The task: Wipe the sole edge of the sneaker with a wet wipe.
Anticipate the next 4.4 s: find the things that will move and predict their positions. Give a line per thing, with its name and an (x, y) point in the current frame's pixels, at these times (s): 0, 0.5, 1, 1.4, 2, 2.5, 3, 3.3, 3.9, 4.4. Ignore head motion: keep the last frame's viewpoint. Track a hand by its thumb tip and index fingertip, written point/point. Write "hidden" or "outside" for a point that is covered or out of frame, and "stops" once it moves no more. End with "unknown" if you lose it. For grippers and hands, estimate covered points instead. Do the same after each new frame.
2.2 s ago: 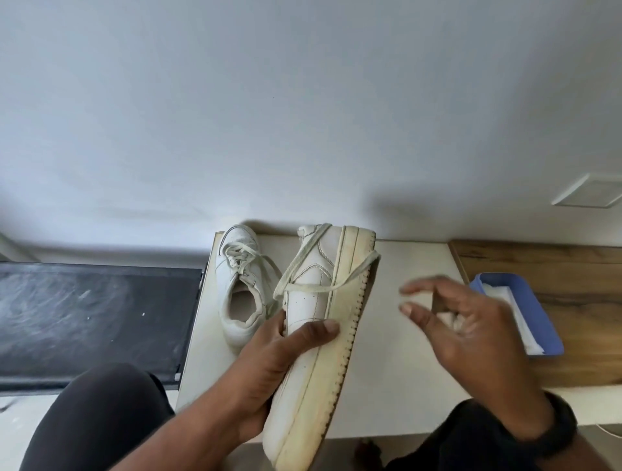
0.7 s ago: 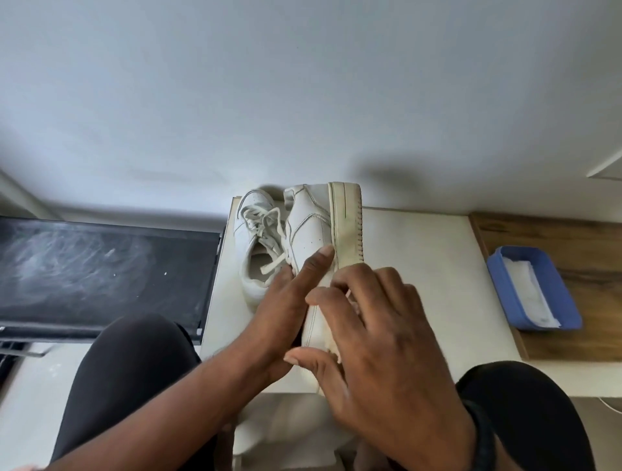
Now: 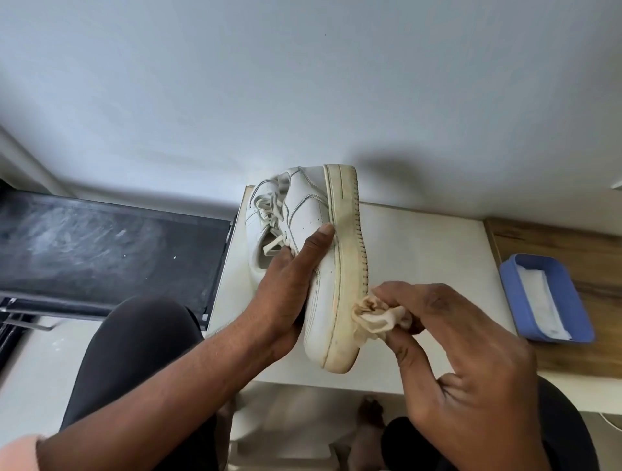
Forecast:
crumpled wet wipe: (377, 317) (345, 348) (355, 338) (378, 316) (366, 332) (360, 339) (372, 317) (378, 308) (369, 319) (379, 307)
left hand: (329, 230)/(346, 241) (328, 233)/(343, 242) (332, 239)/(331, 234) (336, 239)/(336, 234) (335, 242)/(334, 234) (333, 245)/(330, 231) (341, 244)/(329, 227) (343, 246)/(327, 226) (343, 249)/(329, 227) (344, 255)/(335, 238)
right hand: (385, 322)/(377, 295) (356, 352)/(347, 337) (369, 335)/(358, 329) (387, 323)/(377, 311) (386, 333)/(362, 319) (380, 340)/(357, 323) (383, 320)/(368, 306) (388, 316)/(374, 297) (386, 321)/(365, 309) (394, 314)/(377, 295)

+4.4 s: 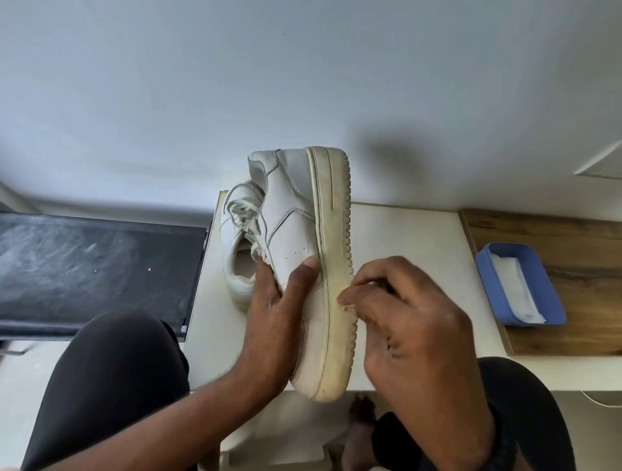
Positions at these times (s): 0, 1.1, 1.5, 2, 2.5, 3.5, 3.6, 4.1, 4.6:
white sneaker: (309, 267) (308, 273) (308, 281) (316, 289) (319, 299) (328, 305) (327, 308) (336, 315) (337, 319)
crumpled wet wipe: (350, 308) (331, 325) (332, 328) (347, 313) (337, 329) (349, 311) (346, 309) (375, 284) (363, 293)
left hand: (312, 258)/(305, 240) (308, 248)/(308, 239) (319, 254)/(321, 247) (315, 258)/(319, 248) (313, 264)/(322, 260) (335, 264)/(338, 257) (335, 265)/(338, 257) (337, 272)/(333, 258) (345, 280)/(338, 264)
right hand: (366, 314)/(347, 296) (350, 326)/(327, 310) (345, 327)/(326, 317) (356, 314)/(336, 307) (350, 327)/(328, 314) (363, 311)/(343, 297) (362, 307)/(341, 294) (384, 283)/(372, 272) (373, 283)/(355, 275)

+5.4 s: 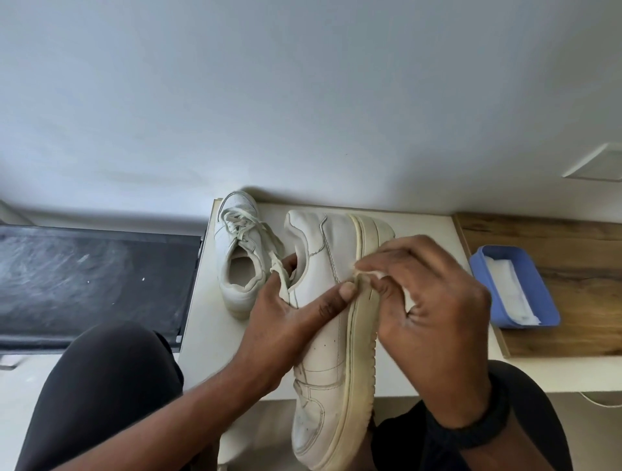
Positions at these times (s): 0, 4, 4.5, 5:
white sneaker: (332, 330) (349, 266) (341, 258) (337, 253)
crumpled wet wipe: (367, 277) (448, 298) (383, 310) (379, 302)
left hand: (357, 296)/(316, 255) (373, 292)/(408, 281) unknown
right hand: (380, 267)/(367, 263) (437, 293)/(439, 281) (376, 302)/(378, 306) (377, 293)/(377, 296)

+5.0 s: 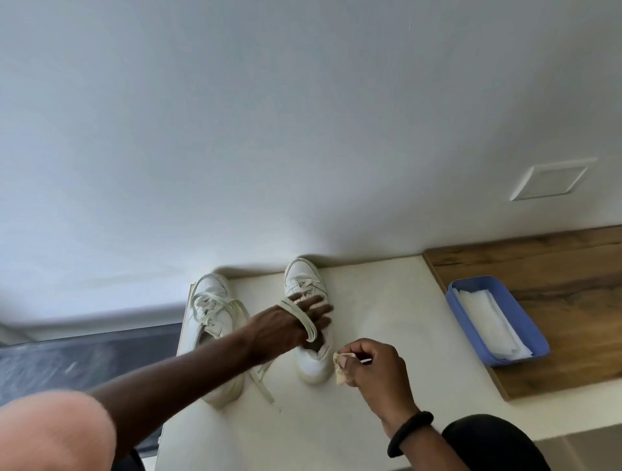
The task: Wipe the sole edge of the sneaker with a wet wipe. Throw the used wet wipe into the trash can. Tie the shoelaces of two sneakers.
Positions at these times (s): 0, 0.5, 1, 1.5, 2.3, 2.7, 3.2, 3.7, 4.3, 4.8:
crumpled wet wipe: (342, 367) (348, 334) outside outside hidden hidden hidden hidden hidden hidden
left hand: (306, 326)/(324, 314) (339, 334)/(342, 328) outside outside outside outside outside (370, 302)/(336, 222) (261, 345)/(231, 294) (241, 371)/(219, 325)
right hand: (339, 358)/(338, 361) (348, 329)/(350, 323) outside outside outside unknown

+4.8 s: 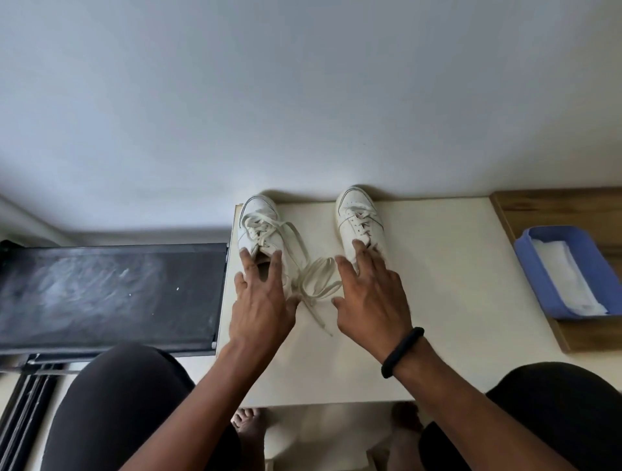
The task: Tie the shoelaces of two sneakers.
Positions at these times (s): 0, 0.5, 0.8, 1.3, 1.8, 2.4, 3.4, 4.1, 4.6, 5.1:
white sneaker: (362, 238) (370, 245) (412, 258) (403, 252) stops
white sneaker: (260, 248) (293, 257) (320, 270) (329, 277) (326, 279) (327, 286) stops
left hand: (297, 294)/(275, 248) (322, 305)/(318, 259) (358, 322)/(353, 273) (329, 275)/(307, 259) (320, 262)/(321, 264) (316, 270)/(327, 273) (197, 220)/(134, 225) (323, 278)/(328, 274) (322, 277)/(321, 275) (305, 280)/(305, 283)
right hand: (338, 304)/(342, 263) (382, 305)/(362, 284) (415, 318)/(394, 292) (353, 279)/(354, 265) (328, 270)/(332, 266) (342, 274)/(338, 267) (410, 248)/(411, 231) (333, 288)/(337, 279) (347, 278)/(352, 277) (361, 278)/(365, 283)

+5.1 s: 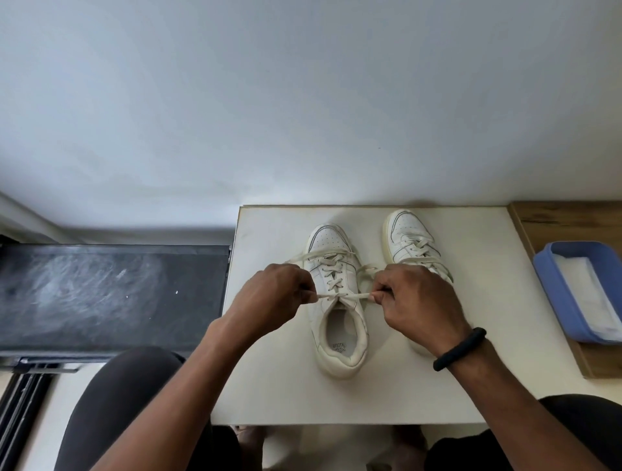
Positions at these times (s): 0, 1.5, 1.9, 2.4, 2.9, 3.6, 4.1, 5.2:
left hand: (313, 291)/(313, 294) (328, 267)/(335, 268) (321, 275)/(322, 266) (347, 283)/(331, 271) (339, 283)/(328, 288) (289, 254)/(296, 243) (326, 295)/(320, 298) (327, 253)/(327, 269)
right hand: (373, 292)/(378, 298) (372, 253)/(364, 250) (361, 273)/(353, 262) (350, 280)/(348, 275) (346, 280)/(339, 273) (386, 274)/(385, 251) (367, 309)/(366, 302) (371, 257)/(367, 261)

